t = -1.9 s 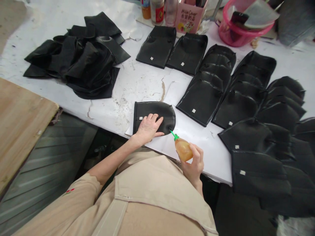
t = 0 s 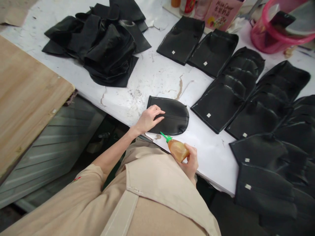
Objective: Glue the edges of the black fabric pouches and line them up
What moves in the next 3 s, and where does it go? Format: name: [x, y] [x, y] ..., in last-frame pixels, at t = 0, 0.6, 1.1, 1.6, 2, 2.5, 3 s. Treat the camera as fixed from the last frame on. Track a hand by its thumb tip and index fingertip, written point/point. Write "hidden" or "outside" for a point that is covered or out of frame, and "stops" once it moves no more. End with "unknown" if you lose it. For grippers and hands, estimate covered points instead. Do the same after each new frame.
glue squeeze bottle with green nozzle: [177, 149] [169, 145] [163, 141] [161, 140] [162, 140] [171, 143] [210, 142]
left hand: [162, 117]/[164, 114] [147, 116]/[147, 112] [147, 116]/[147, 112] [147, 116]/[147, 112] [147, 116]/[147, 112] [148, 115]/[146, 112] [148, 111]/[145, 114]
right hand: [173, 152]/[184, 145] [164, 148]/[174, 138] [160, 145]/[167, 135] [159, 144]/[165, 133] [161, 143]/[166, 133] [170, 147]/[176, 137] [218, 143]/[213, 136]

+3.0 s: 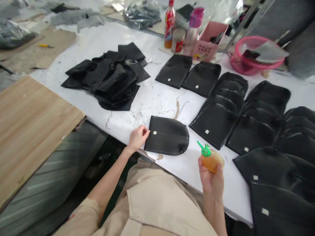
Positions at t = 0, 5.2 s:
black fabric pouch with white sticker: [167, 136] [199, 85]
right hand: [218, 161]/[213, 154] [226, 167]/[214, 157]

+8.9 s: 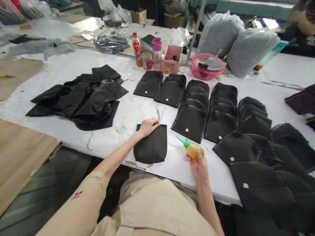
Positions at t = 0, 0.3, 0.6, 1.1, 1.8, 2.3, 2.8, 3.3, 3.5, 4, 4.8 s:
glue squeeze bottle with green nozzle: [194, 151] [190, 142] [184, 135] [180, 131] [179, 131] [180, 134] [181, 133] [181, 133] [180, 132] [182, 136] [185, 145]
left hand: [159, 125]/[157, 126] [158, 124]/[158, 126] [158, 125]/[159, 126] [161, 132]/[161, 128] stops
right hand: [197, 150]/[195, 148] [189, 142]/[196, 138] [181, 137]/[190, 131] [176, 131]/[184, 125] [175, 131]/[182, 124] [176, 134]/[183, 126] [176, 134]/[183, 126] [177, 134]/[184, 127] [176, 132]/[183, 125] [177, 137]/[185, 130] [181, 146]/[188, 139]

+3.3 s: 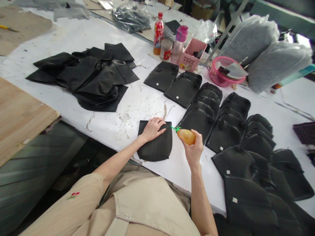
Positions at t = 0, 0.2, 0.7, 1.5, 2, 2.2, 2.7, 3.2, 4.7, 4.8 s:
glue squeeze bottle with green nozzle: [186, 136] [186, 134] [187, 139] [189, 150] [189, 157] [189, 160] [189, 162] [189, 167] [190, 172] [191, 172]
left hand: [165, 129]/[165, 125] [165, 129]/[166, 125] [164, 129]/[165, 125] [164, 129]/[165, 125] [164, 129]/[165, 125] [164, 129]/[165, 125] [166, 157]/[168, 152] [165, 156]/[166, 152] [164, 154]/[166, 152] [164, 154]/[166, 152]
right hand: [182, 136]/[191, 131] [182, 133]/[191, 128] [182, 139]/[191, 133] [184, 150]/[193, 144] [184, 157]/[194, 150] [184, 160]/[194, 154] [184, 162]/[194, 156] [184, 167]/[194, 161] [187, 175]/[196, 167] [187, 175]/[197, 167]

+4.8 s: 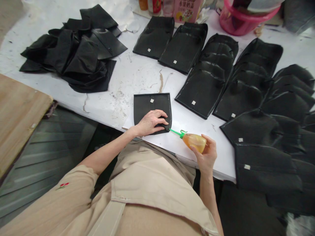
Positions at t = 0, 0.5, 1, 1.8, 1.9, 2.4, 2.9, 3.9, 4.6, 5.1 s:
glue squeeze bottle with green nozzle: [194, 142] [192, 140] [193, 140] [200, 144] [198, 143] [195, 141] [191, 142] [192, 143] [190, 149] [188, 152]
black fabric pouch with white sticker: [153, 113] [152, 113] [152, 113] [151, 119] stops
left hand: [164, 127]/[166, 125] [164, 127]/[166, 124] [164, 127]/[166, 124] [171, 121]/[169, 120] stops
right hand: [190, 144]/[202, 136] [189, 144]/[199, 134] [189, 143]/[199, 133] [195, 146]/[210, 141] [193, 145]/[208, 139] [190, 143]/[204, 138] [184, 144]/[199, 139] [185, 144]/[200, 139] [185, 150]/[198, 144] [182, 154]/[196, 147]

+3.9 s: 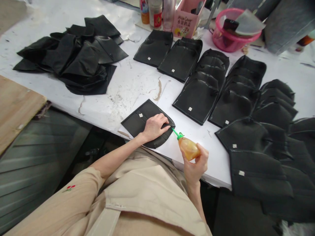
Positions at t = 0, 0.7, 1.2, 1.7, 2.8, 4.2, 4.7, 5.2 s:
glue squeeze bottle with green nozzle: [188, 148] [187, 154] [185, 157] [184, 158] [179, 163] [184, 163] [210, 163] [199, 162]
left hand: [168, 126]/[166, 125] [169, 126]/[167, 125] [170, 125]/[167, 123] [161, 139]/[164, 129] [159, 137]/[162, 129] [159, 136]/[162, 129] [164, 133]/[163, 123] [164, 133]/[164, 123]
right hand: [182, 149]/[197, 145] [182, 156]/[195, 149] [179, 159]/[193, 152] [179, 160]/[192, 152] [174, 165]/[186, 156] [184, 164]/[189, 155] [216, 165]/[210, 156] [197, 162]/[208, 158]

